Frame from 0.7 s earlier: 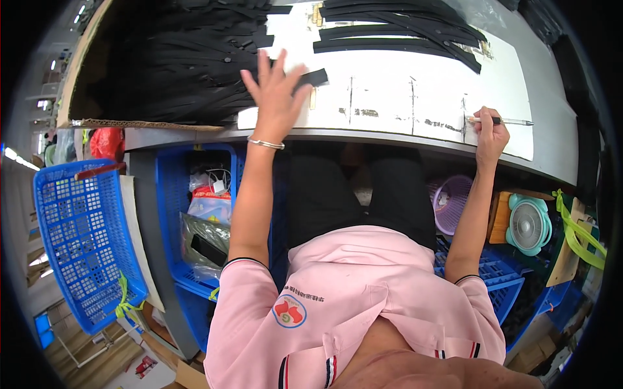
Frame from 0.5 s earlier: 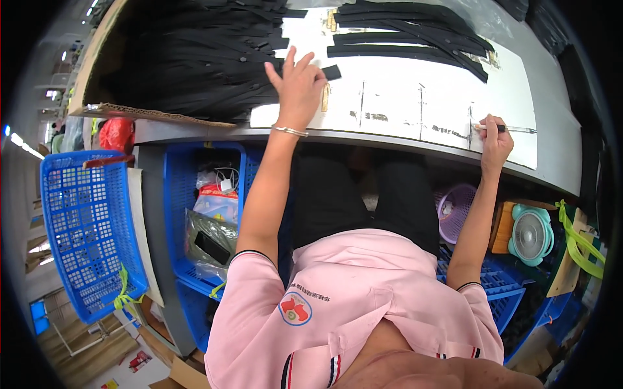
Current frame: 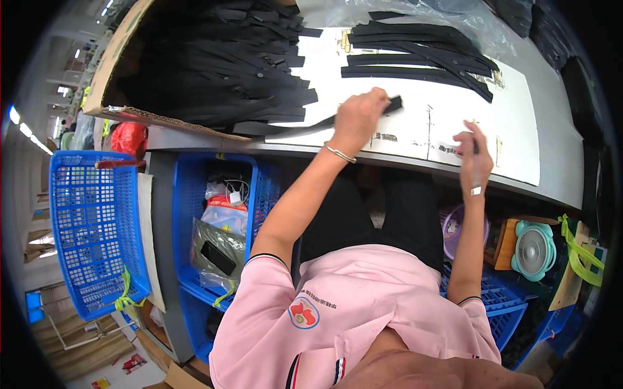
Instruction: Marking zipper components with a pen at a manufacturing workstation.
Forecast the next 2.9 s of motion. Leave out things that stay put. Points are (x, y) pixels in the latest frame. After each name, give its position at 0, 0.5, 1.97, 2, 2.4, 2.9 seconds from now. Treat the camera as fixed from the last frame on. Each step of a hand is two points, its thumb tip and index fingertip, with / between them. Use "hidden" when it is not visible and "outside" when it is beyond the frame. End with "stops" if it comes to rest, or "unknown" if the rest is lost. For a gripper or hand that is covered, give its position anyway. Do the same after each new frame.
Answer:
black zipper strip: (319, 125) (361, 126) (413, 132) stops
clear pen with black grip: (476, 149) (431, 188) (438, 127) (430, 124) (411, 119) (409, 121)
left hand: (387, 104)/(383, 101) (421, 125)/(432, 115) (371, 150)/(364, 122) stops
right hand: (461, 136)/(462, 127) (430, 165)/(436, 148) (428, 121)/(420, 119) (418, 117)/(410, 117) (383, 115)/(384, 119) (384, 117)/(382, 122)

